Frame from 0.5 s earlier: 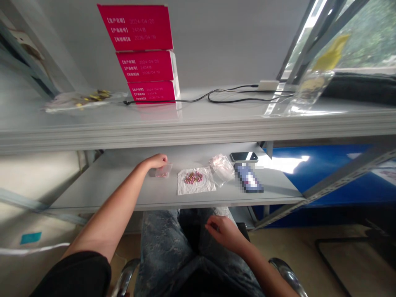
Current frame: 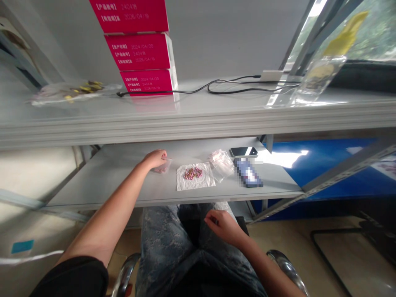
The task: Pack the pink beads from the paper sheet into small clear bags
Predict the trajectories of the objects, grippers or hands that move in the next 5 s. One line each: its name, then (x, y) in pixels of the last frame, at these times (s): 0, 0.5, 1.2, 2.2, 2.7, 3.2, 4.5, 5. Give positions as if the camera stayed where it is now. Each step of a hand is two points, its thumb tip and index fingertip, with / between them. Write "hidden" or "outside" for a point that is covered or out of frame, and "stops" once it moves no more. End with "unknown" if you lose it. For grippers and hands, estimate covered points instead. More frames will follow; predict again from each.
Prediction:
small clear zip bag: hidden hidden (221, 166) (195, 221) (193, 222) (191, 223) (187, 220) (183, 178)
right hand: (208, 220)/(207, 224) (222, 187)/(222, 191) (223, 167)/(226, 171) (201, 218)/(206, 227) (203, 226)/(192, 226) (200, 235)/(189, 229) (200, 233)/(186, 224) (201, 180)/(197, 179)

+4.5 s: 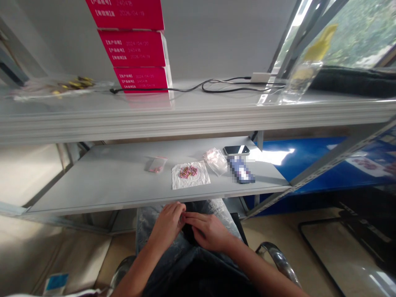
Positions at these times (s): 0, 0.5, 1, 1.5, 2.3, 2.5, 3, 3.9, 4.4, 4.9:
small clear zip bag: (184, 218) (179, 177) (177, 179) stops
left hand: (181, 214)/(185, 213) (177, 179)/(180, 175) stops
right hand: (196, 229)/(182, 221) (196, 178)/(192, 177) (188, 178)/(189, 178) (189, 169)/(189, 172) (191, 176)/(191, 176) (191, 176)/(191, 177) (185, 172)/(186, 174) (188, 176)/(188, 178) (182, 174)/(183, 177) (187, 178)/(187, 179)

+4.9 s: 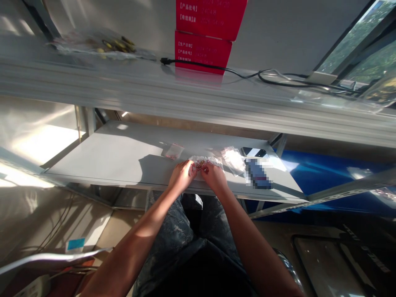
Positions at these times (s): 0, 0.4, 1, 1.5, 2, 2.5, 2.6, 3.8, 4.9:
small clear zip bag: (192, 170) (191, 172) (193, 170) (193, 170) (193, 171) (192, 171) (193, 171) (212, 199) (214, 206)
left hand: (194, 170)/(195, 167) (194, 171)/(195, 167) (194, 171)/(195, 167) (195, 171)/(195, 168) (195, 171)/(195, 168) (195, 171)/(195, 168) (195, 172)/(195, 168) (212, 182)/(222, 186) (210, 196)/(207, 199)
right hand: (203, 171)/(202, 171) (202, 165)/(200, 167) (204, 173)/(201, 170) (206, 171)/(203, 168) (201, 167)/(199, 166) (202, 169)/(201, 170) (204, 167)/(203, 168) (221, 199)/(212, 194) (215, 198)/(211, 199)

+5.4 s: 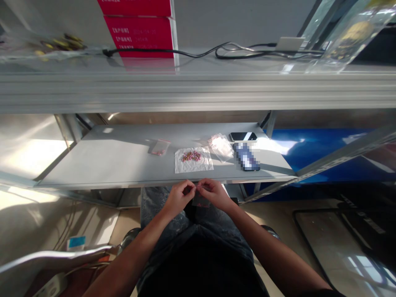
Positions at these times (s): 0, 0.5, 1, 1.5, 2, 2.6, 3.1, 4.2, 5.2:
small clear zip bag: (200, 196) (200, 196) (197, 193) (195, 191) (195, 191) (194, 193) (194, 194) (169, 163) (164, 146)
left hand: (195, 189)/(195, 192) (195, 190)/(196, 194) (192, 187)/(192, 192) (189, 185)/(189, 190) (189, 184)/(189, 188) (193, 186)/(195, 188) (195, 186)/(195, 189) (167, 151)/(169, 153) (168, 147)/(164, 149)
right hand: (198, 189)/(198, 190) (198, 190)/(198, 192) (201, 188)/(202, 190) (203, 187)/(204, 189) (203, 186)/(205, 188) (199, 190)/(200, 190) (199, 187)/(199, 191) (210, 179)/(208, 183) (217, 165)/(215, 167)

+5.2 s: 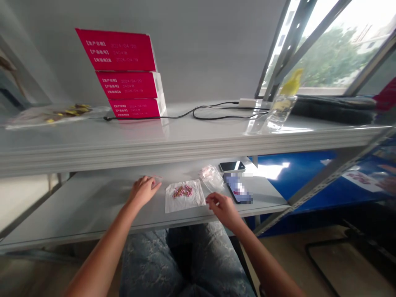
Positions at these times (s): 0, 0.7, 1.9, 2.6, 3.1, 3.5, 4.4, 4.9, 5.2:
small clear zip bag: hidden (210, 179) (192, 241) (189, 241) (188, 243) (187, 246) (185, 248) (182, 247) (184, 259)
left hand: (159, 184)/(154, 186) (190, 245)/(190, 253) (189, 243)/(188, 234) (189, 246)/(184, 221) (190, 249)/(189, 243) (186, 250)/(191, 241) (190, 249)/(192, 240) (187, 249)/(190, 246) (187, 260)/(192, 256)
right hand: (208, 201)/(206, 203) (210, 184)/(208, 186) (194, 237)/(196, 241) (194, 239)/(192, 235) (188, 247)/(192, 253) (191, 247)/(192, 252) (189, 244)/(189, 251) (194, 255)/(183, 252) (194, 270)/(182, 267)

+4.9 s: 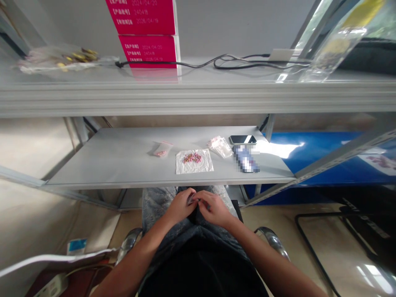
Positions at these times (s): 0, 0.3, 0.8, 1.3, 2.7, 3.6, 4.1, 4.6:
small clear zip bag: (192, 199) (193, 207) (193, 205) (193, 204) (177, 161) stops
left hand: (196, 201)/(198, 199) (195, 209)/(199, 207) (196, 214)/(202, 212) (192, 205)/(194, 204) (181, 162)/(180, 159) (181, 166)/(181, 163) stops
right hand: (202, 205)/(193, 202) (201, 215)/(190, 213) (198, 225)/(194, 220) (199, 217)/(189, 211) (205, 196)/(197, 195) (203, 163)/(202, 161) (203, 156)/(203, 158) (197, 157)/(197, 160)

